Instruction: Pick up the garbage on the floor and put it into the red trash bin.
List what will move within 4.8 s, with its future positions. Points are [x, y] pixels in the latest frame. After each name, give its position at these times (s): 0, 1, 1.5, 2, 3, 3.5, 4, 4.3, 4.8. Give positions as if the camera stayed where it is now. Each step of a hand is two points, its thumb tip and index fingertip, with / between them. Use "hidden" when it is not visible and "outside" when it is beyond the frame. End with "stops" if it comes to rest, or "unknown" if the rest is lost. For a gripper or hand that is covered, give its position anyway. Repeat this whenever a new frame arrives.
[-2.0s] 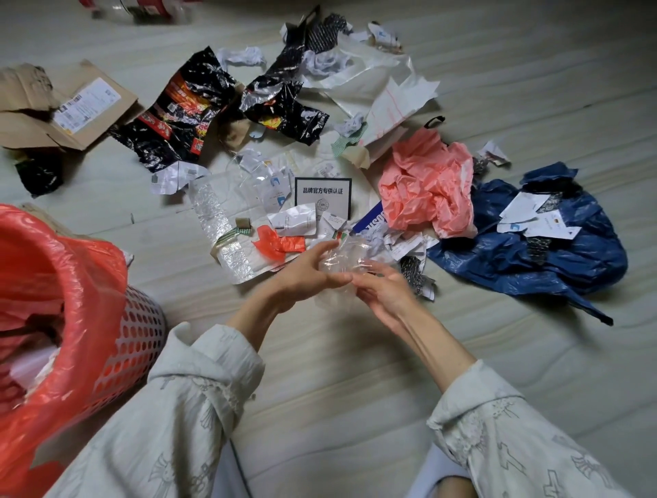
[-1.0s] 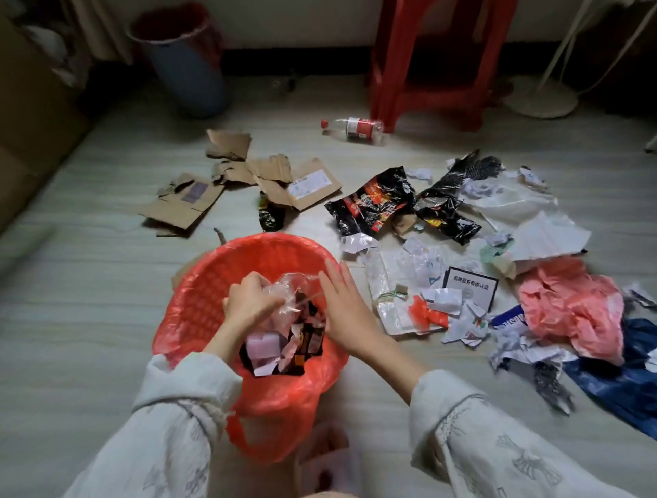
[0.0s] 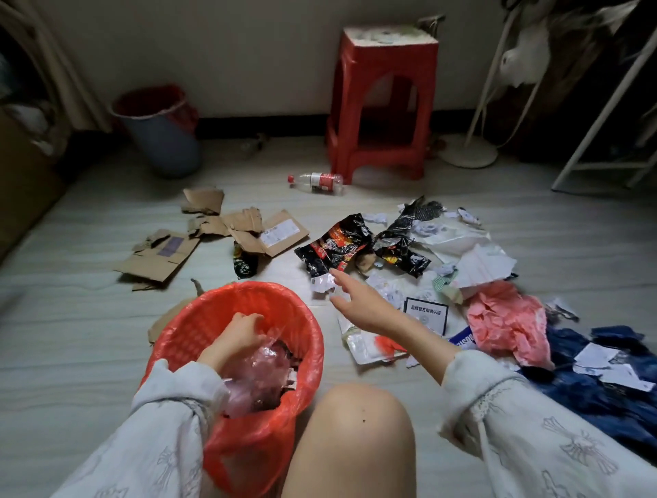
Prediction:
blue BOSIE tag: [463, 338] [463, 338] [463, 338] [463, 359] [466, 355] [471, 349] [491, 344] stops
black bubble wrap scrap: [497, 389] [497, 389] [497, 389] [495, 395] [496, 407] [496, 407] [487, 420] [484, 404] [493, 395]
bunch of white paper scraps and tags: [480, 364] [480, 364] [480, 364] [479, 382] [480, 390] [481, 399] [460, 401] [465, 397] [456, 412]
left hand: [268, 332]/[260, 320] [447, 309]/[454, 291] [456, 373]/[468, 353] [438, 407]/[467, 388] [467, 388]/[466, 363] [463, 395]/[464, 355] [447, 385]/[447, 359] [453, 391]/[449, 361] [458, 390]/[455, 385]
right hand: [331, 295]/[329, 267] [507, 319]/[498, 294] [492, 387]/[494, 359] [482, 410]/[486, 369] [509, 390]/[503, 386] [477, 457]/[498, 405] [488, 434]/[477, 421] [493, 424]/[489, 418] [518, 404]/[517, 405]

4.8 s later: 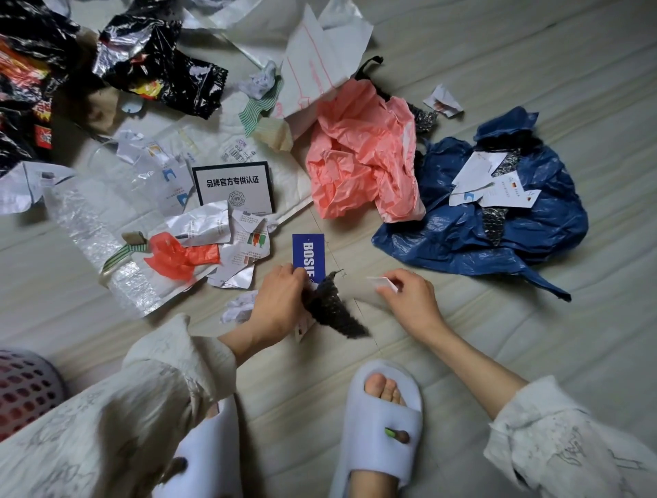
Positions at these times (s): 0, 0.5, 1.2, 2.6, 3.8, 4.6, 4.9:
blue BOSIE tag: [309, 257] [309, 257] [309, 257] [279, 275] hidden hidden hidden
black bubble wrap scrap: [333, 308] [339, 307] [375, 275] [304, 230] hidden outside outside
bunch of white paper scraps and tags: [303, 320] [316, 329] [339, 312] [201, 229] outside outside outside
red plastic scrap: [180, 256] [180, 256] [180, 256] [205, 254] hidden hidden hidden
silvery white wrapper: [199, 223] [199, 223] [199, 223] [219, 228] hidden hidden hidden
left hand: [304, 287]/[301, 280] [297, 300]/[300, 275] [320, 302]/[318, 283] [192, 230]/[192, 231] outside outside outside
right hand: [378, 282]/[379, 278] [344, 306]/[347, 301] [374, 277]/[379, 272] [305, 248]/[322, 230] outside outside unknown

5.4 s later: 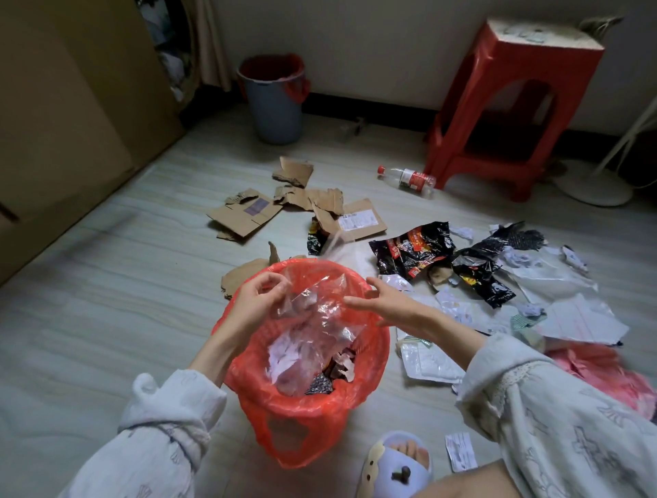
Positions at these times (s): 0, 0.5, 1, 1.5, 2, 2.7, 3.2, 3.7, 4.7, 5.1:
clear plastic bag: [318, 313] [327, 284] [339, 294] [324, 298] [321, 301] [343, 286] [323, 296] [340, 300] [328, 291] [325, 312]
left hand: [287, 284]/[291, 288] [285, 271]/[261, 244] [307, 281]/[313, 276] [295, 288]/[292, 292] [321, 278]/[337, 288] [336, 267]/[326, 218] [312, 270]/[323, 270] [328, 284]/[336, 282] [342, 291]/[347, 293] [324, 309]/[329, 299]
right hand: [342, 303]/[342, 293] [365, 279]/[365, 291] [362, 270]/[357, 282] [330, 299]/[330, 256] [319, 293]/[309, 266] [360, 286]/[348, 284] [339, 282]/[326, 265] [357, 268]/[352, 241] [365, 279]/[358, 279] [339, 318]/[340, 310]

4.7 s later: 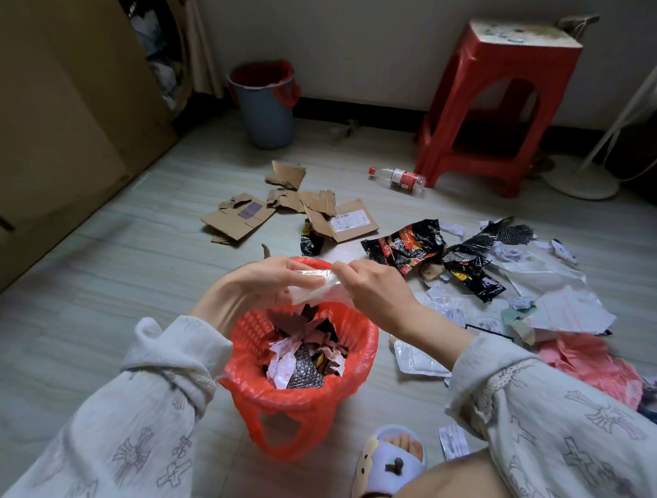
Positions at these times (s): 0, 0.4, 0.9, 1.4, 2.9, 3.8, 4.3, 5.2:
clear plastic bag: [316, 287] [314, 309] [323, 296] [325, 276] hidden hidden hidden hidden
small white printed label: [454, 443] [454, 443] [454, 443] [454, 443] [454, 443] [454, 443] [454, 443] [471, 444]
left hand: [326, 285]/[332, 288] [311, 304]/[315, 295] [319, 295]/[321, 288] [306, 323]/[303, 307] [298, 367]/[305, 357] [346, 274]/[353, 267] [563, 342]/[569, 331] [459, 426]/[473, 425]
right hand: [350, 274]/[344, 274] [325, 312]/[328, 306] [336, 299]/[345, 307] [355, 262]/[347, 261] [327, 343]/[322, 321] [388, 280]/[381, 288] [587, 361]/[576, 365] [529, 440]/[522, 424]

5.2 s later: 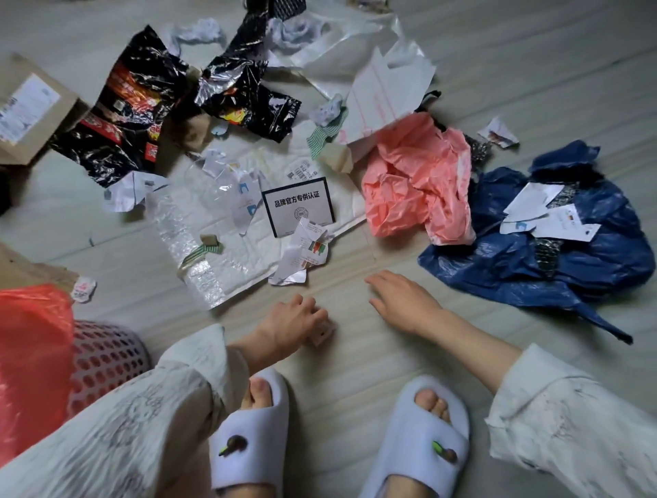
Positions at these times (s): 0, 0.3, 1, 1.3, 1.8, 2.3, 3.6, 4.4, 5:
black-bordered white card: [299, 207] [299, 207] [295, 206] [293, 210] [302, 226] [294, 300] [302, 274] [298, 251] outside
small white printed label: [321, 332] [327, 288] [241, 225] [251, 200] [198, 172] hidden hidden hidden hidden
crumpled paper with colorful print: [306, 246] [306, 246] [290, 238] [287, 233] [298, 214] [284, 294] [317, 253] [305, 224] outside
clear wrapper with blue logos: [239, 197] [239, 197] [239, 197] [239, 197] [239, 197] [239, 197] [216, 261] [226, 241] outside
left hand: [300, 324]/[319, 307] [313, 297]/[313, 287] [233, 224]/[236, 221] [247, 196]/[245, 188] [202, 181]/[197, 169] [231, 201]/[237, 186] [214, 257]/[209, 238] [213, 251]/[212, 249] outside
right hand: [371, 296]/[365, 275] [371, 248]/[366, 227] [298, 232]/[286, 195] [296, 229]/[286, 188] [302, 221]/[302, 200] [292, 281]/[285, 270] [304, 265]/[305, 260] [296, 233]/[304, 222] outside

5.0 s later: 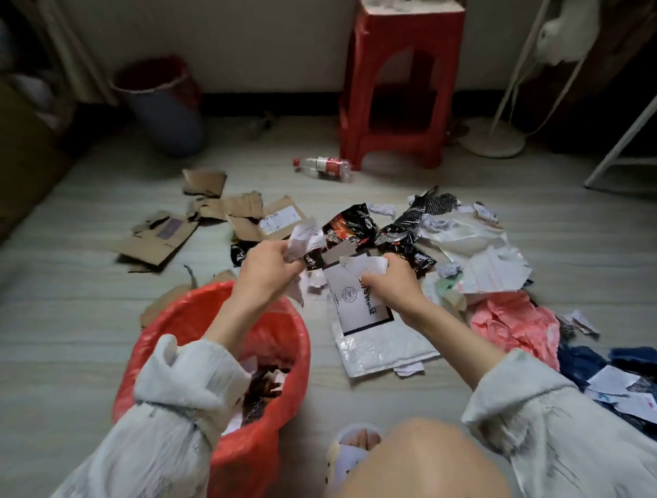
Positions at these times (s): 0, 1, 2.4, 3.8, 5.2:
black-bordered white card: [357, 296] [246, 375] hidden hidden hidden
white padded mailer: [378, 334] [378, 334] [381, 343] [387, 380] [385, 396]
clear wrapper with blue logos: [302, 246] [227, 383] stops
small white torn paper piece: [394, 274] [394, 274] [394, 274] hidden [416, 351]
left hand: [298, 260]/[295, 262] [192, 332]/[211, 308] [387, 341]/[387, 331] [409, 306]/[408, 303] [374, 392]/[388, 374]
right hand: [361, 274]/[365, 266] [247, 308]/[262, 291] [438, 353]/[437, 351] [455, 353]/[454, 356] [414, 396]/[425, 390]

